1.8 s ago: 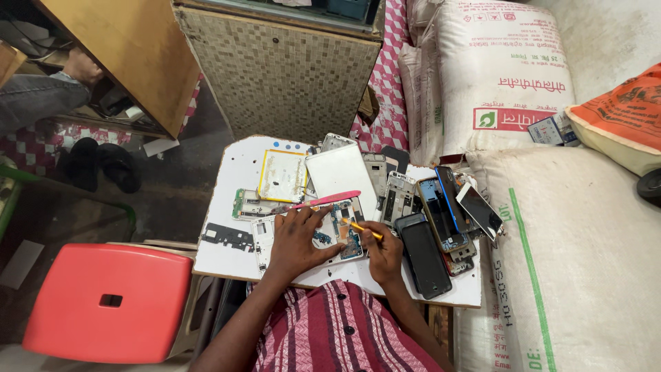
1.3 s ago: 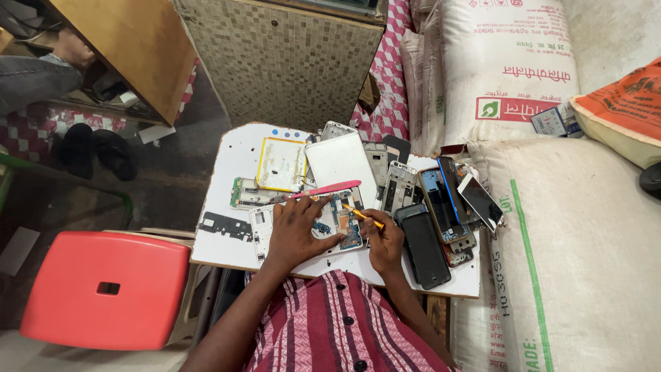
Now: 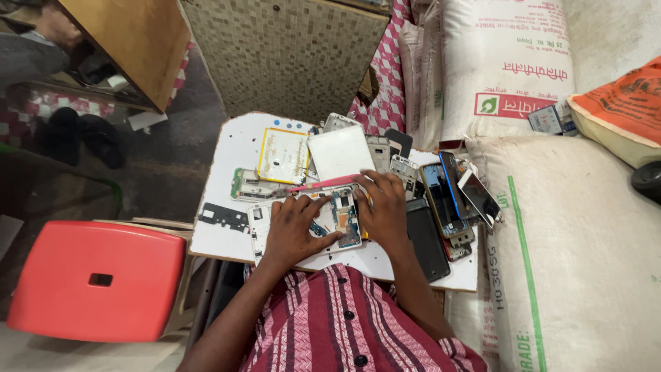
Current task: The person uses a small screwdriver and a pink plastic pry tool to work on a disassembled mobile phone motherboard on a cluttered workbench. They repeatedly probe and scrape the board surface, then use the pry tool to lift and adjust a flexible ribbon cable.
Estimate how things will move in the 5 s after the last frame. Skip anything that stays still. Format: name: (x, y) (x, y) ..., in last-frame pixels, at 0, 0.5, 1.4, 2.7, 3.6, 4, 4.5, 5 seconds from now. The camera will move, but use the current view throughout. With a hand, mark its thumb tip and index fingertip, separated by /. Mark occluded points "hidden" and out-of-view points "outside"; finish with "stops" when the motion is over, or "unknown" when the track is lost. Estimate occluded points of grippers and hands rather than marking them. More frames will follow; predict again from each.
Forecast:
pink plastic brush-like tool: (328, 183) (327, 167) (355, 210) (350, 215) (352, 219) (347, 215) (347, 221) (348, 224)
right hand: (360, 192)/(358, 180) (354, 184)/(347, 170) (371, 233)/(365, 216) (367, 239)/(358, 221) (370, 242)/(363, 227) (363, 237)/(356, 221) (361, 242)/(356, 228) (362, 246)/(355, 230)

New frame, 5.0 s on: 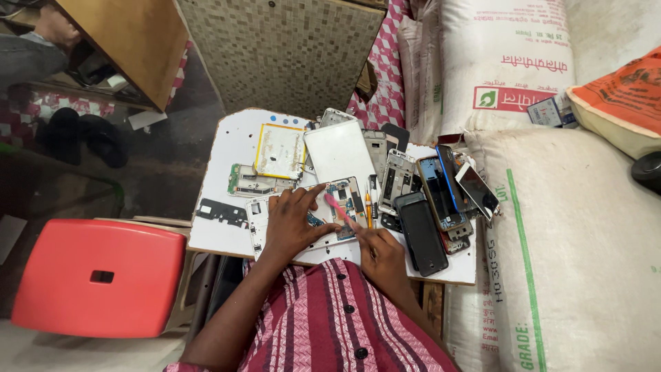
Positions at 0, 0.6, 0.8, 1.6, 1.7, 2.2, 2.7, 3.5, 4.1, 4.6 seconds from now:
pink plastic brush-like tool: (345, 217) (346, 208) (346, 209) (348, 204) (349, 202) (344, 202) (342, 222) (342, 218) (344, 212) (344, 208)
right hand: (360, 238)/(353, 222) (360, 231)/(356, 219) (360, 232)/(356, 220) (360, 228)/(356, 212) (360, 227)/(358, 211) (358, 226)/(355, 209) (357, 240)/(351, 225) (357, 236)/(353, 221) (356, 231)/(356, 219) (355, 228)/(355, 216)

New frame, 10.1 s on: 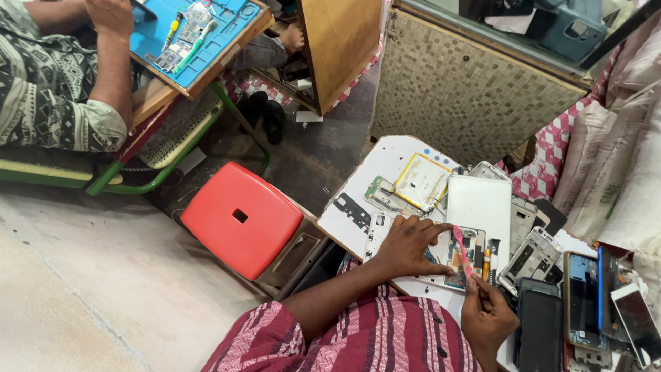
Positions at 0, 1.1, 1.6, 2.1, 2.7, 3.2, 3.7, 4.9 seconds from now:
pink plastic brush-like tool: (464, 258) (460, 259) (482, 261) (480, 259) (467, 261) stops
opened white device chassis with motherboard: (442, 254) (440, 254) (458, 253) (453, 250) (448, 251) stops
left hand: (452, 278)/(449, 228) (451, 277)/(448, 223) (469, 277)/(465, 225) (466, 273)/(460, 222) (462, 273)/(456, 221) (463, 273)/(458, 221) (465, 273)/(458, 221) (459, 266)/(455, 221)
right hand: (474, 283)/(479, 275) (472, 280)/(477, 274) (489, 283)/(494, 278) (488, 280)/(492, 275) (477, 282)/(479, 278) stops

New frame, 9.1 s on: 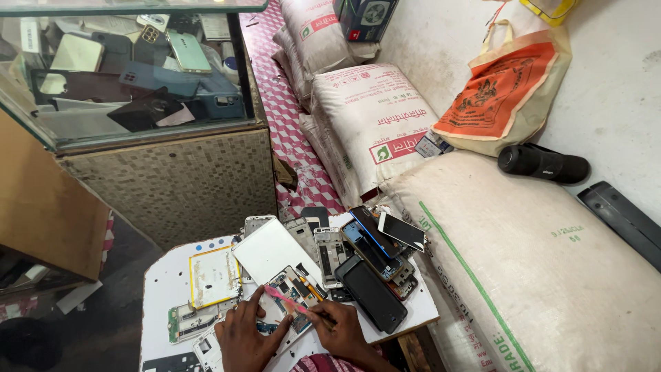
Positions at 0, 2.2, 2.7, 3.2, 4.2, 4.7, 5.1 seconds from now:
opened white device chassis with motherboard: (271, 314) hidden hidden (279, 299) (263, 318) stops

